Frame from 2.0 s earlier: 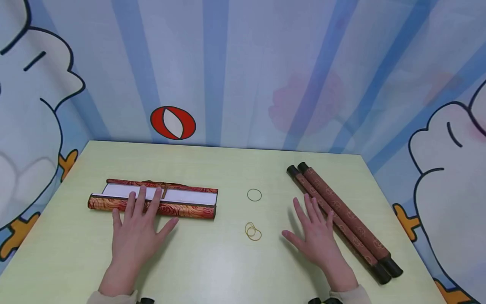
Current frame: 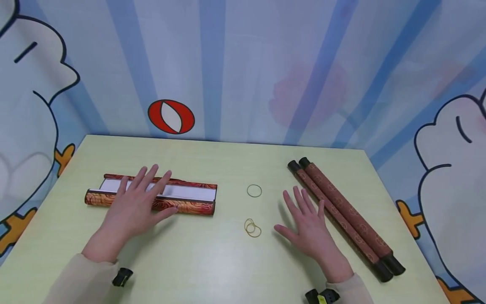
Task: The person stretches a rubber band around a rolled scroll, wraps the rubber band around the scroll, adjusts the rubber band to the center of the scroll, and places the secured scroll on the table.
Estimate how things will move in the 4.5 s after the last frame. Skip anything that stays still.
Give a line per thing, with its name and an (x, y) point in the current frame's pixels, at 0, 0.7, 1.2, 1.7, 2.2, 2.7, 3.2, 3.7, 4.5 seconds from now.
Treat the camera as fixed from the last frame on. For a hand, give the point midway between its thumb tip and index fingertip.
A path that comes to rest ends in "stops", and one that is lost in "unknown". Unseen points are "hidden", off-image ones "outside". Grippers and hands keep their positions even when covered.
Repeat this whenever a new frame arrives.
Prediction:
yellow rubber band: (254, 191) (254, 191) (254, 191) (254, 190) (251, 190) (251, 190) (249, 191) (242, 196) (243, 195)
left hand: (178, 190) (173, 192) (181, 197) (190, 204) (200, 209) (211, 213) (224, 204) (235, 192) (239, 190)
right hand: (276, 204) (267, 202) (252, 195) (251, 195) (254, 191) (255, 190) (253, 187) (248, 189) (247, 189)

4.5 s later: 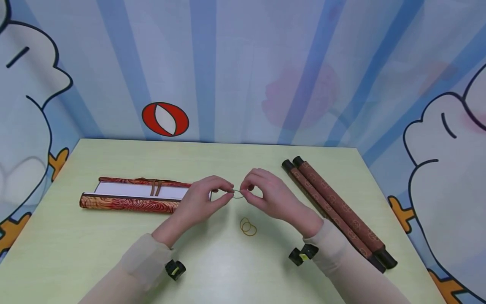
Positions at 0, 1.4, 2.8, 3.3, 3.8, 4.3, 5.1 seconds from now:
yellow rubber band: (238, 194) (235, 189) (245, 183) (249, 180) (252, 181) (253, 182) (254, 187)
left hand: (234, 190) (231, 186) (243, 200) (244, 197) (232, 206) (187, 208) (168, 208)
right hand: (242, 188) (241, 187) (243, 167) (240, 170) (241, 174) (244, 176) (244, 182)

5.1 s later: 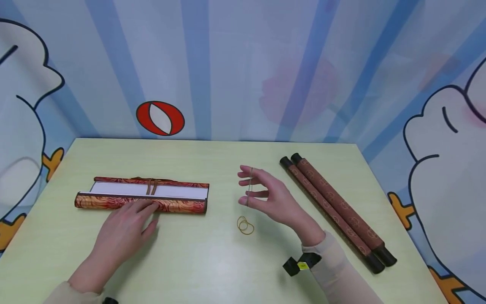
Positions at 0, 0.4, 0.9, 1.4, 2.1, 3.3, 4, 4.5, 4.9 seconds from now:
red patterned scroll: (142, 197) (143, 195) (145, 191) (146, 188) (146, 188) (143, 194) (146, 193) (158, 183) (168, 181)
yellow rubber band: (250, 186) (248, 186) (243, 189) (243, 191) (241, 192) (242, 193) (240, 193) (245, 187) (249, 180)
left hand: (164, 208) (166, 201) (169, 190) (171, 187) (170, 179) (160, 191) (164, 190) (175, 181) (186, 180)
right hand: (240, 181) (237, 181) (233, 183) (233, 186) (231, 187) (232, 188) (230, 189) (234, 184) (238, 179)

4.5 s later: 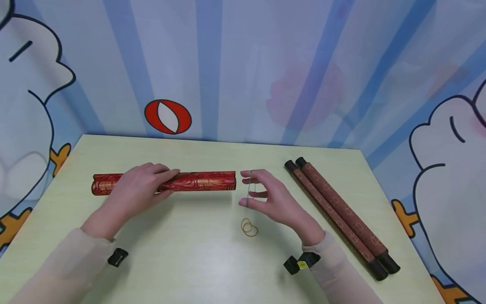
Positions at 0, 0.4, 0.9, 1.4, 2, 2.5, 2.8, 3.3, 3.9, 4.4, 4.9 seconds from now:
red patterned scroll: (165, 182) (176, 180) (183, 182) (186, 184) (186, 183) (192, 182) (193, 182) (197, 185) (197, 186) (199, 188) (197, 197)
yellow rubber band: (251, 188) (255, 182) (254, 185) (251, 186) (255, 184) (252, 179) (250, 177) (248, 174) (245, 174) (252, 175) (254, 176)
left hand: (181, 181) (193, 179) (198, 181) (199, 183) (199, 181) (205, 178) (206, 176) (210, 178) (209, 179) (211, 180) (213, 189)
right hand: (240, 185) (244, 181) (245, 183) (243, 184) (247, 182) (242, 190) (241, 190) (245, 180) (252, 176) (256, 172) (257, 174)

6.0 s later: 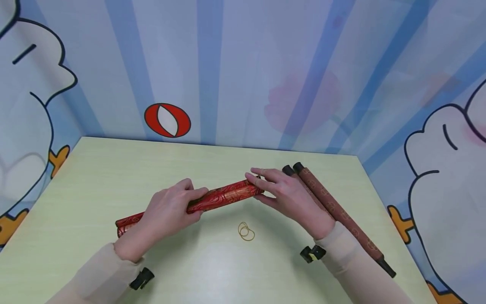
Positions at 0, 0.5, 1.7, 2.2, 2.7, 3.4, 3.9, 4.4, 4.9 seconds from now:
red patterned scroll: (191, 205) (188, 207) (188, 203) (194, 196) (197, 193) (200, 189) (206, 187) stops
yellow rubber band: (250, 188) (248, 194) (251, 197) (257, 193) (262, 193) (263, 190) (269, 191) stops
left hand: (207, 198) (205, 201) (206, 199) (210, 193) (216, 188) (218, 185) (225, 184) stops
right hand: (250, 184) (246, 190) (248, 196) (256, 193) (260, 192) (258, 188) (261, 188) (261, 187) (265, 188)

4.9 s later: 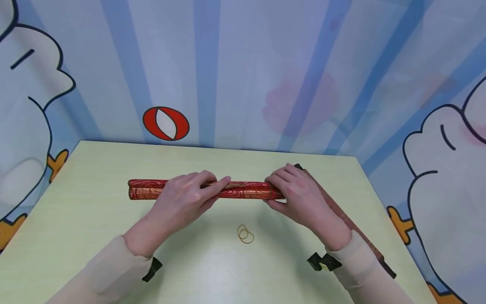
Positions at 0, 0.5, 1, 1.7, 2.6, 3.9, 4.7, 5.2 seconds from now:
red patterned scroll: (207, 189) (207, 189) (207, 189) (210, 188) (221, 181) stops
yellow rubber band: (270, 191) (271, 186) (269, 186) (272, 186) (278, 182) (275, 183) stops
left hand: (226, 187) (226, 186) (226, 186) (226, 185) (214, 176) stops
right hand: (264, 190) (266, 185) (266, 184) (264, 184) (274, 181) (268, 181) (267, 179) (264, 178)

